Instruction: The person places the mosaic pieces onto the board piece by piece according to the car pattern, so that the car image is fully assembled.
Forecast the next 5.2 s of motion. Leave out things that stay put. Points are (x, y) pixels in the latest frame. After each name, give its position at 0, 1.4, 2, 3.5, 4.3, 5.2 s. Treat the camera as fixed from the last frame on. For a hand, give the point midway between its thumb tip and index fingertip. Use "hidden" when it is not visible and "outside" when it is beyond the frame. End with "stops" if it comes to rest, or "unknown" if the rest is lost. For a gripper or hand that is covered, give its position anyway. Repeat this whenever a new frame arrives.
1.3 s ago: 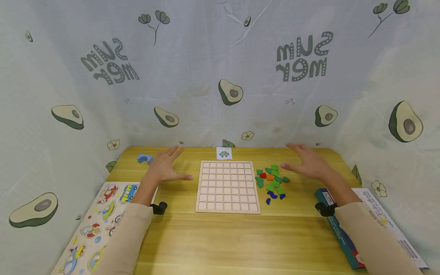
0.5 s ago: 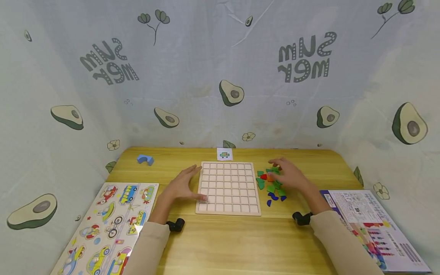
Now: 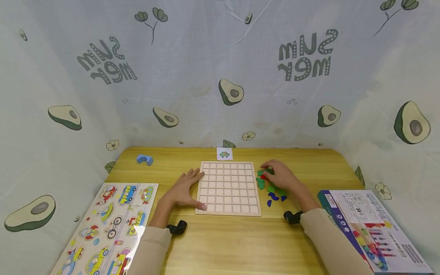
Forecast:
dark green quarter-circle tile: (261, 173) (261, 172) (255, 170) (218, 177) stops
right hand: (270, 171) (270, 172) (264, 171) (228, 178) (229, 179) (265, 175)

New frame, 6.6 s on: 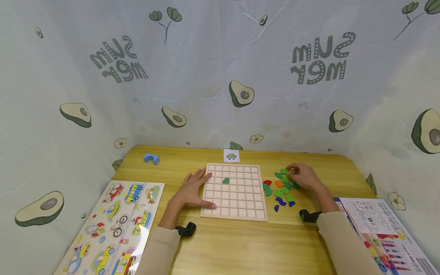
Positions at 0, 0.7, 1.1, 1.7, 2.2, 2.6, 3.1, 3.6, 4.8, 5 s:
light green square tile: (285, 171) (278, 171) (262, 175) (242, 179) (235, 180) stops
right hand: (296, 173) (288, 173) (273, 176) (253, 181) (245, 182) (243, 182) (250, 181) (273, 178) (304, 185) (305, 184)

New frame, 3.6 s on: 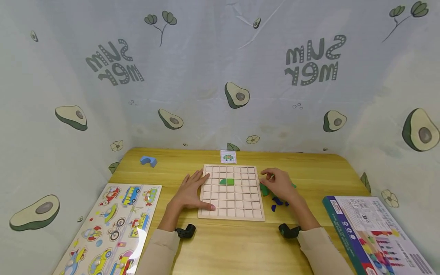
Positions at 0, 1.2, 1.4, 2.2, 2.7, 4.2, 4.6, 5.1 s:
dark green quarter-circle tile: (294, 186) (291, 184) (291, 183) (291, 182) (276, 178) (238, 181) stops
right hand: (270, 178) (300, 184) (301, 183) (300, 184) (284, 180) (245, 183) (245, 183) (249, 181)

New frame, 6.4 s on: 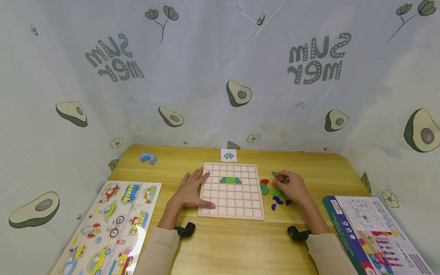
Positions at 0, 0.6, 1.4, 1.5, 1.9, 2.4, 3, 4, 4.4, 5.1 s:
dark green quarter-circle tile: (274, 173) (274, 173) (275, 174) (274, 173) (272, 173) (271, 173) (267, 172) (227, 183) (217, 184) (215, 186)
right hand: (283, 180) (288, 182) (283, 175) (283, 174) (282, 174) (279, 173) (278, 172) (237, 185) (226, 186) (224, 188)

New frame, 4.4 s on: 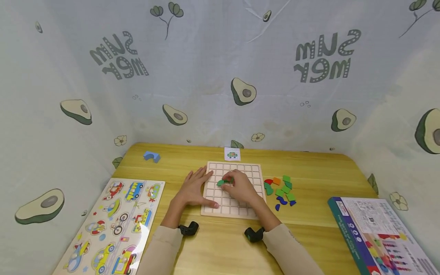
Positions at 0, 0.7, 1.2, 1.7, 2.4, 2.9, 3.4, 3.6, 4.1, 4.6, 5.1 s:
light green square tile: (286, 179) (286, 179) (286, 179) (286, 179) (287, 178) (287, 179) (284, 176) (279, 175) (257, 178) (234, 182) (227, 185)
right hand: (229, 185) (227, 187) (239, 184) (267, 180) (291, 179) (296, 181) (293, 178) (287, 177) (265, 180) (242, 185) (234, 187)

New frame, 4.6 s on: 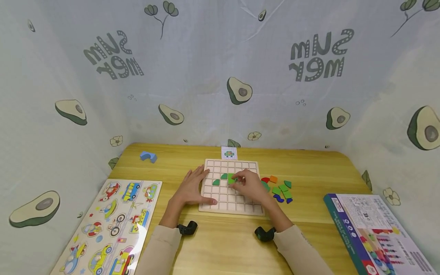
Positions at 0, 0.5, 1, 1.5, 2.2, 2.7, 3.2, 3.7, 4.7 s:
orange square tile: (274, 180) (274, 180) (274, 180) (274, 180) (274, 180) (274, 180) (274, 178) (274, 178) (246, 180)
right hand: (239, 183) (232, 186) (231, 185) (233, 184) (264, 180) (280, 181) (283, 181) (285, 181) (257, 183)

